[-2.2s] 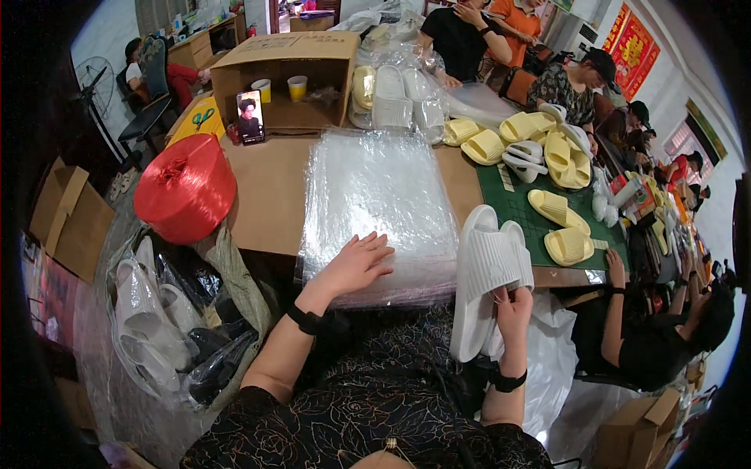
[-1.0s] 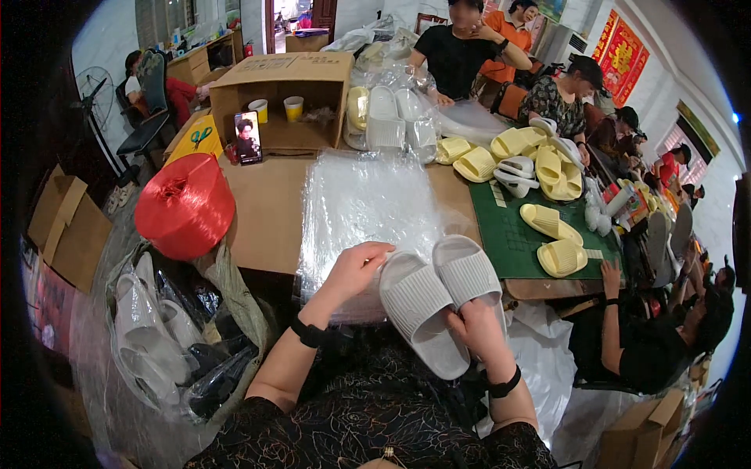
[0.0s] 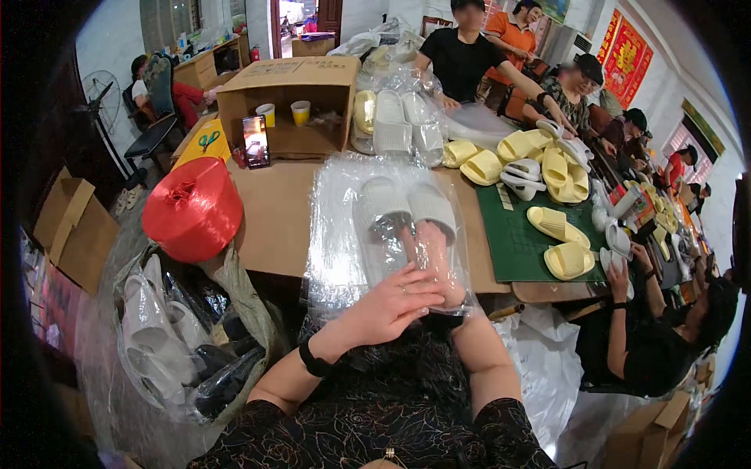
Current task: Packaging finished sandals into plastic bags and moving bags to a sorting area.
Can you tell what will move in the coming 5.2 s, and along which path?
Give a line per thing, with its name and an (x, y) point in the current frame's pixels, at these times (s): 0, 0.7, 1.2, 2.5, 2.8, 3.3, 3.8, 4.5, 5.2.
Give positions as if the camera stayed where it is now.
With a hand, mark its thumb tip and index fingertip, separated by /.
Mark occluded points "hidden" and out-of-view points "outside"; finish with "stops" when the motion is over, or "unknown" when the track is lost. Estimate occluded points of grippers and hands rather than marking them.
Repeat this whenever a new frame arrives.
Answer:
left hand: (421, 310)/(443, 300) (356, 255)/(338, 259) (357, 271)/(351, 278) stops
right hand: (404, 234)/(416, 238) (467, 308)/(464, 317) (452, 273)/(455, 284) stops

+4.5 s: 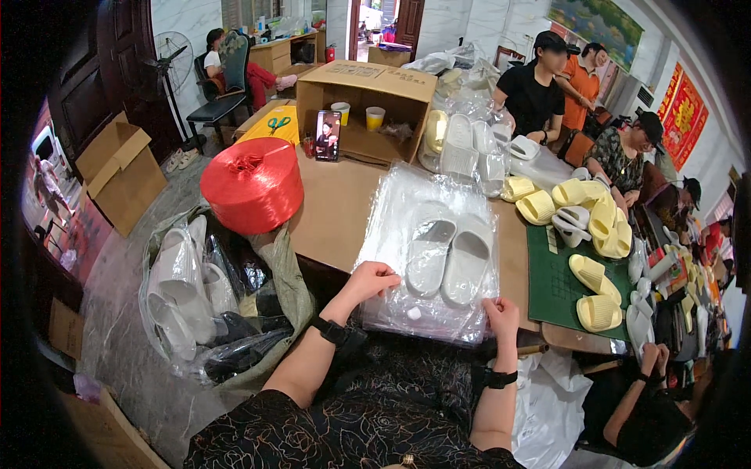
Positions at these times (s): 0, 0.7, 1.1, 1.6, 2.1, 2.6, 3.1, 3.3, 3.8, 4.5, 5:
pair of white sandals: (448, 253) (448, 253) (448, 253) (448, 253) (448, 253) (455, 251) (451, 256) (449, 256) (454, 249) (468, 246) (466, 239)
clear plastic bag: (437, 258) (436, 258) (436, 257) (436, 257) (446, 260) (450, 258) (446, 258) (444, 258) (450, 249) (468, 246) (466, 239)
left hand: (399, 279)/(394, 283) (399, 279)/(393, 283) (398, 280)/(393, 283) (398, 279)/(394, 283) (397, 279)/(396, 282) (387, 278)/(393, 279) (390, 275)/(390, 277) (399, 269)/(389, 269) (423, 263)/(399, 244) (428, 278)/(427, 263) (443, 289)/(445, 279)
right hand: (486, 302)/(490, 309) (487, 302)/(490, 309) (487, 301)/(491, 310) (488, 301)/(490, 309) (495, 311)/(495, 303) (504, 308)/(502, 307) (494, 302)/(492, 311) (481, 299)/(490, 309) (477, 301)/(491, 300) (488, 297)/(494, 286) (468, 296)/(494, 283)

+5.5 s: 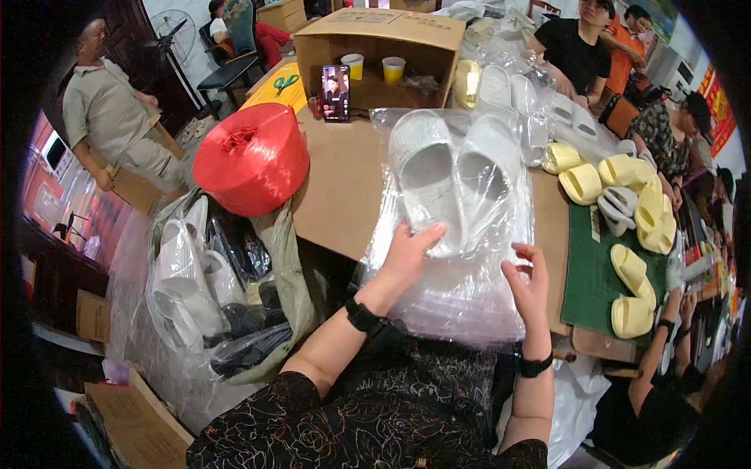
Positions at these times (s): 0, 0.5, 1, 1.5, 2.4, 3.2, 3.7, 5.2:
pair of white sandals: (453, 178) (435, 192) (418, 207) (414, 213) (383, 191) (258, 269) (245, 277) (245, 277)
clear plastic bag: (453, 182) (431, 198) (413, 213) (410, 218) (383, 194) (259, 269) (245, 277) (245, 277)
olive woven sack: (229, 287) (229, 287) (229, 287) (229, 287) (229, 287) (229, 287) (229, 287) (257, 304)
left hand: (442, 226)/(438, 215) (412, 231)/(408, 221) (393, 246)/(388, 244) (394, 251)/(389, 247) (372, 258)/(370, 248) (280, 304)/(269, 315) (217, 345)/(209, 346) (166, 358)/(171, 353)
right hand: (504, 268)/(518, 249) (493, 279)/(504, 261) (489, 287)/(498, 269) (488, 288)/(495, 273) (503, 283)/(506, 268) (235, 182)/(223, 145) (254, 210)/(231, 164) (255, 195)/(236, 153)

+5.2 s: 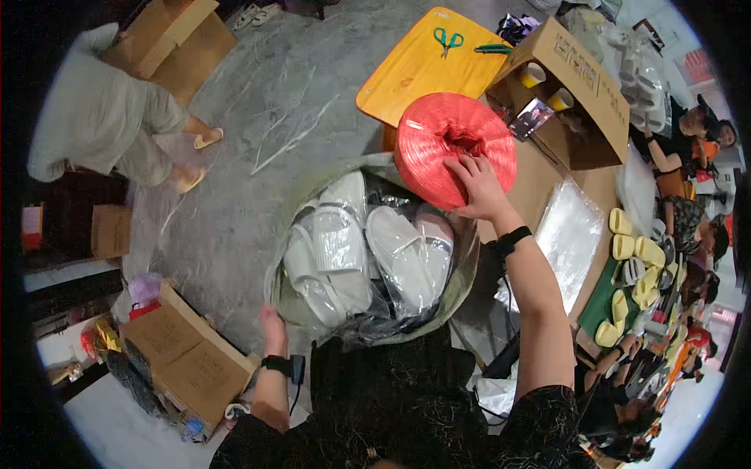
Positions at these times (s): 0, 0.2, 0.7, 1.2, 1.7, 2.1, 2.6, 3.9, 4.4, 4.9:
pair of white sandals: (411, 258) (411, 258) (411, 258) (367, 251) (352, 305) (311, 370) (208, 413) hidden hidden hidden
clear plastic bag: (411, 258) (411, 258) (411, 258) (367, 251) (352, 305) (311, 370) (208, 413) hidden hidden hidden
olive woven sack: (370, 252) (368, 258) (362, 252) (346, 257) (325, 276) (301, 296) (236, 386) (290, 428) stops
red and black chair: (409, 443) (409, 443) (409, 443) (409, 443) (409, 443) (409, 443) (409, 443) (409, 443) (419, 463) (425, 432)
left hand: (271, 312)/(271, 304) (263, 323)/(260, 315) (275, 280)/(261, 277) (252, 260)/(261, 265) (220, 253)/(234, 255) (182, 191)/(203, 192) (206, 371)/(227, 361) (304, 466)/outside outside (385, 448)/(391, 446)
right hand: (455, 206)/(444, 158) (463, 185)/(452, 139) (458, 227)/(470, 216) (413, 252)/(416, 246) (399, 312)/(409, 303) (373, 408)/(390, 400) (229, 432)/(242, 432) (276, 440)/(278, 437) stops

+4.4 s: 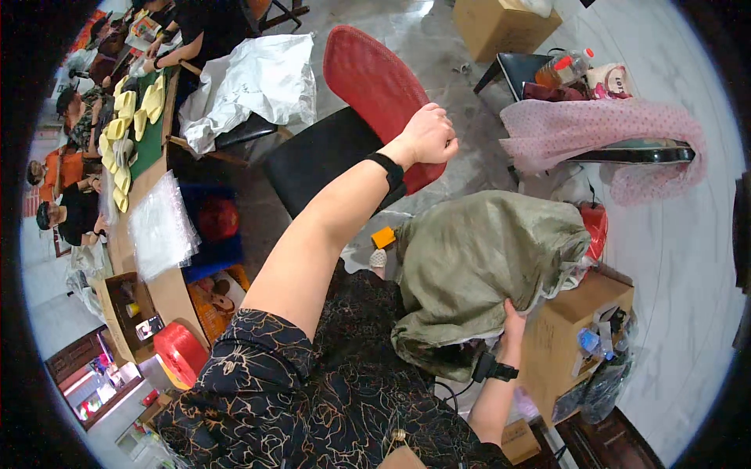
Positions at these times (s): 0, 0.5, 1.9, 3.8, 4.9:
olive woven sack: (483, 276) (491, 277) (412, 101) outside hidden
red and black chair: (358, 135) (313, 175) (233, 196) hidden hidden
left hand: (452, 144)/(439, 143) (368, 208)/(358, 206) (431, 184)/(430, 171) outside unknown
right hand: (507, 300)/(515, 293) (512, 294)/(516, 287) (451, 109)/(454, 114) outside unknown

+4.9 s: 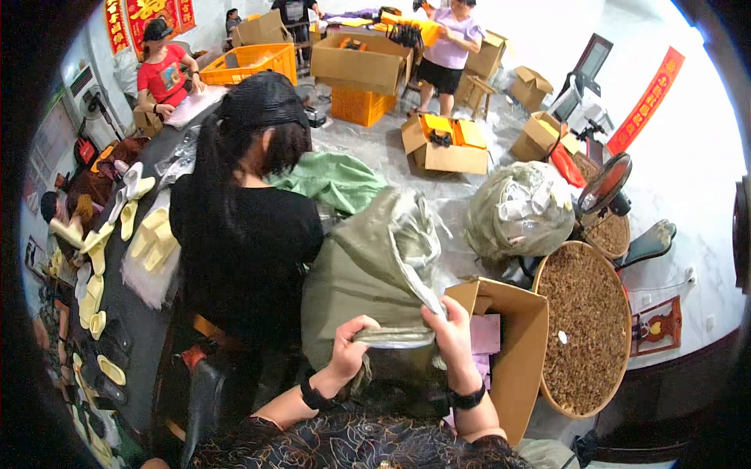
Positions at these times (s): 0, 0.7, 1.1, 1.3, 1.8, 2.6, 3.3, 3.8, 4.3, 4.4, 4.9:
olive woven sack: (375, 287) (369, 223) (379, 200) (374, 194) (378, 191) (379, 199) (390, 227) (368, 227) (358, 230) stops
left hand: (370, 340)/(378, 334) (399, 249)/(399, 245) (391, 219)/(381, 221) (378, 210)/(371, 212) (380, 201)/(381, 202) (403, 187)/(399, 194) (446, 209)/(431, 230) (427, 261)/(428, 275) (458, 279)/(451, 273) (450, 278)/(444, 272) (455, 276)/(449, 275)
right hand: (424, 307)/(426, 308) (401, 208)/(401, 206) (380, 185)/(381, 186) (368, 185)/(367, 182) (380, 185)/(377, 183) (424, 185)/(404, 173) (407, 182)/(397, 180) (360, 178)/(352, 174) (345, 162)/(342, 162) (344, 159)/(341, 160) (348, 154)/(343, 153)

